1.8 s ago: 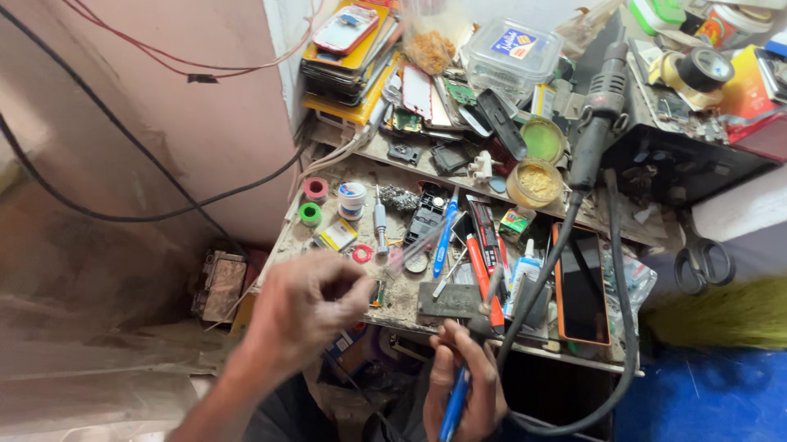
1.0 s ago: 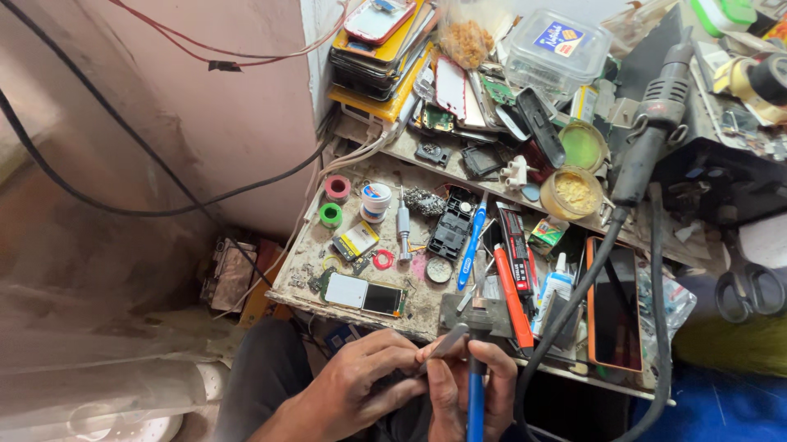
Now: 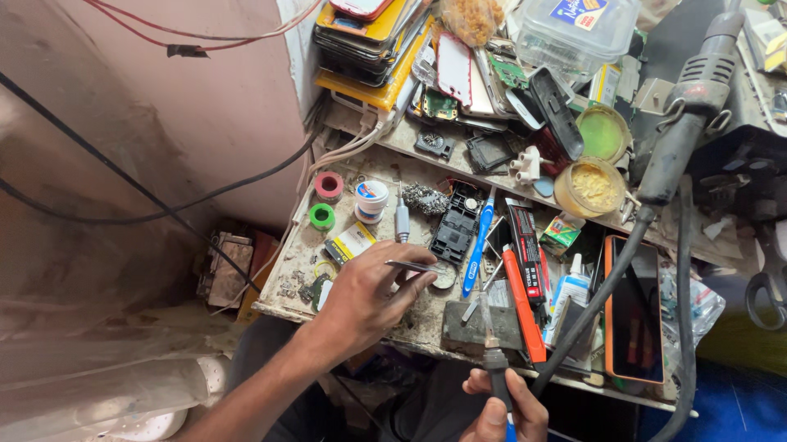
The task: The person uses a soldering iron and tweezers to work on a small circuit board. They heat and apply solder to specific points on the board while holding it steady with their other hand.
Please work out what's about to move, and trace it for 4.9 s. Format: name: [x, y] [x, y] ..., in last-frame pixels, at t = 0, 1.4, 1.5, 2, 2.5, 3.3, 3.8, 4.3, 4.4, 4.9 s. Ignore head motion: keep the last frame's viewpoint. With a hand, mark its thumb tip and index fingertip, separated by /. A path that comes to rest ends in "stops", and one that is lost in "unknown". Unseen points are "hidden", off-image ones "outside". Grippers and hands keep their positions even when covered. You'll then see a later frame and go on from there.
metal tweezers: [413, 266] [357, 326] [360, 326] [360, 327] [359, 328] [357, 328] [356, 328] [353, 324] [356, 325] [357, 330]
blue-handled soldering iron: [496, 365] [433, 370] [432, 370] [433, 374] [430, 372] [433, 373] [431, 373] [437, 376] [434, 377] [428, 375]
left hand: [431, 279]/[429, 261] [384, 322]/[381, 309] [384, 323]/[382, 310] [383, 324]/[383, 309] stops
right hand: [499, 403]/[513, 377] [430, 390]/[447, 379] [431, 390]/[446, 378] [435, 393]/[446, 382] [431, 392]/[444, 381] [433, 394]/[446, 383] [431, 392]/[444, 381] [440, 395]/[452, 383] [435, 396]/[447, 384] [428, 397]/[441, 385]

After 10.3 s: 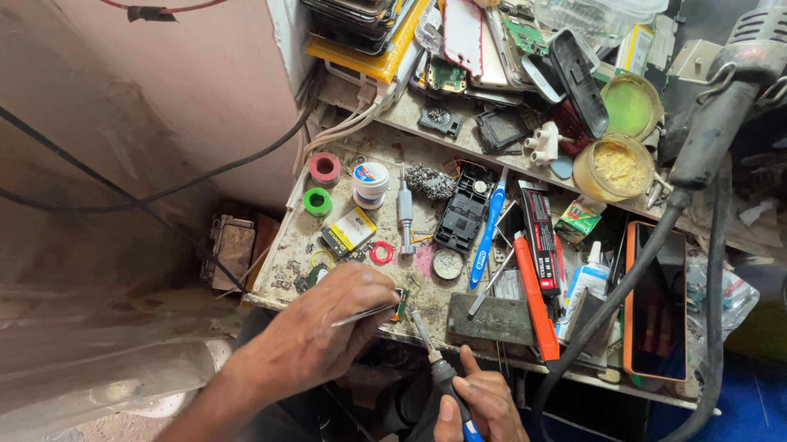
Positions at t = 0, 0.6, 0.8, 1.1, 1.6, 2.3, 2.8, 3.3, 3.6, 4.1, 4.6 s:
metal tweezers: [365, 314] [394, 292] [394, 292] [393, 292] [396, 295] [394, 291] [393, 289] stops
blue-handled soldering iron: [443, 372] [439, 373] [437, 373] [439, 373] [436, 373] [434, 373] [431, 372] [432, 372] [432, 371] [431, 370] [459, 370]
left hand: [383, 324]/[386, 298] [397, 309]/[398, 290] [396, 309]/[398, 291] [396, 311]/[400, 291] [396, 314]/[401, 293] [397, 312]/[400, 292] [398, 309]/[397, 289] [398, 307]/[396, 289] [397, 308]/[394, 289] [397, 306]/[393, 287] [394, 308]/[387, 292]
right hand: [449, 391]/[459, 379] [443, 391]/[454, 381] [443, 390]/[454, 379] [443, 391]/[454, 381] [440, 390]/[451, 380] [436, 392]/[450, 381] [434, 391]/[447, 381] [433, 392]/[447, 380] [434, 393]/[447, 381] [434, 392]/[447, 381] [471, 385]/[479, 372]

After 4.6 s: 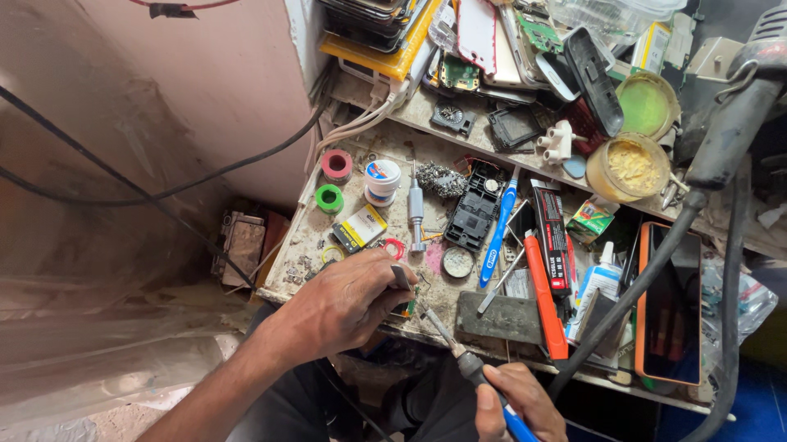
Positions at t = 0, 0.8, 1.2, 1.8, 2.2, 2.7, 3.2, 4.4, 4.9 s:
blue-handled soldering iron: [471, 366] [463, 364] [465, 362] [452, 363] [453, 363] [451, 364] [452, 362] [449, 361] [464, 363]
right hand: [483, 382]/[492, 369] [477, 381]/[484, 365] [476, 382]/[485, 366] [460, 380]/[470, 369] [459, 381]/[469, 370] [456, 382]/[467, 371] [457, 381]/[470, 370] [454, 380]/[467, 370] [472, 381]/[481, 366]

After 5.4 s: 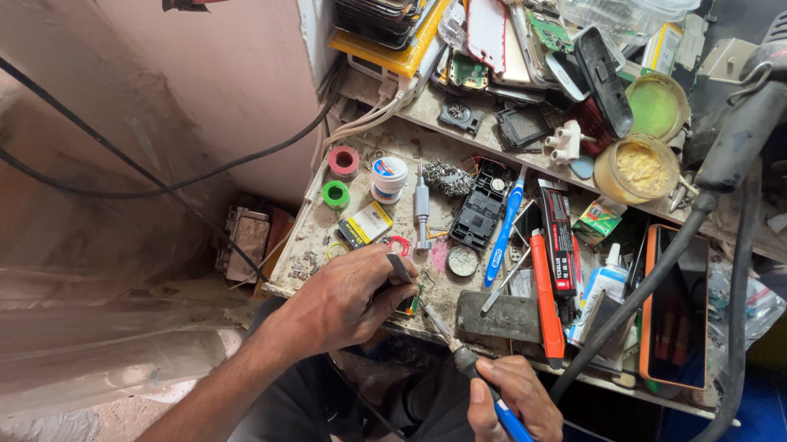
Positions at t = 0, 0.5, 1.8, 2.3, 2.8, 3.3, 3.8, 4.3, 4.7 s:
metal tweezers: [401, 270] [400, 268] [400, 273] [400, 273] [401, 271] [363, 270] [374, 288] [385, 291] [374, 291]
blue-handled soldering iron: [466, 360] [475, 370] [451, 362] [451, 362] [451, 360] [478, 362] [493, 334] [483, 327] [435, 319]
phone circuit board with screen and white keypad: [406, 306] [406, 306] [406, 306] [406, 306] [406, 306] [406, 306] [406, 306] [376, 290] [363, 294]
left hand: [412, 293]/[404, 277] [413, 293]/[404, 276] [412, 294]/[406, 277] [414, 294]/[406, 279] [414, 293]/[406, 277] [388, 286]/[377, 264] [356, 309]/[363, 268] [375, 315]/[367, 277] [366, 323]/[363, 268]
right hand: [476, 377]/[485, 362] [488, 385]/[494, 368] [450, 380]/[463, 373] [449, 380]/[462, 372] [450, 377]/[462, 368] [483, 393]/[497, 373] [469, 343]/[482, 331] [462, 342]/[477, 323] [427, 323]/[447, 303]

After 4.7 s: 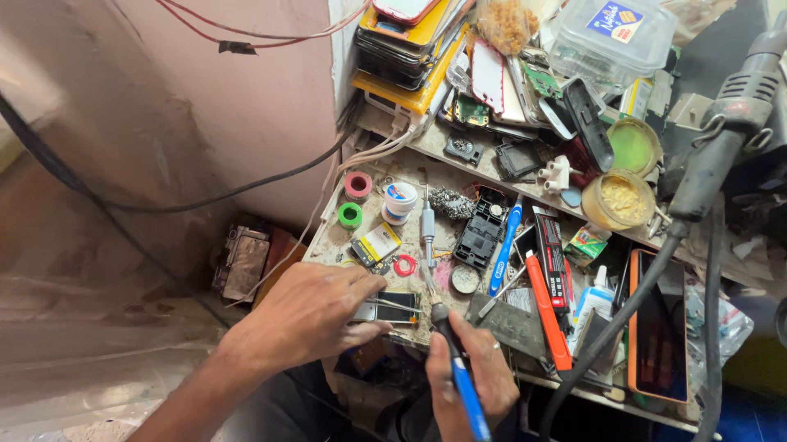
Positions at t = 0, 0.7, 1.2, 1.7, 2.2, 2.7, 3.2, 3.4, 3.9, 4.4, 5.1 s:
metal tweezers: [390, 304] [291, 308] [292, 309] [371, 305] [388, 298] [410, 290] [417, 283] stops
blue-handled soldering iron: [445, 331] [429, 316] [428, 317] [475, 369] [460, 374] [464, 378] [464, 375] [463, 375] [458, 375] stops
phone circuit board with screen and white keypad: [379, 307] [375, 302] [374, 304] [407, 315] stops
left hand: [382, 334]/[381, 283] [323, 308]/[343, 302] [323, 311]/[340, 308] [389, 315]/[385, 292] [401, 306]/[398, 286] [413, 301]/[416, 280] [423, 300]/[424, 277] stops
right hand: [437, 336]/[456, 317] [417, 316]/[433, 297] [417, 314]/[433, 296] [477, 386]/[491, 366] [468, 387]/[476, 377] [473, 390]/[482, 379] [473, 387]/[482, 376] [472, 386]/[481, 375] [465, 386]/[473, 376] stops

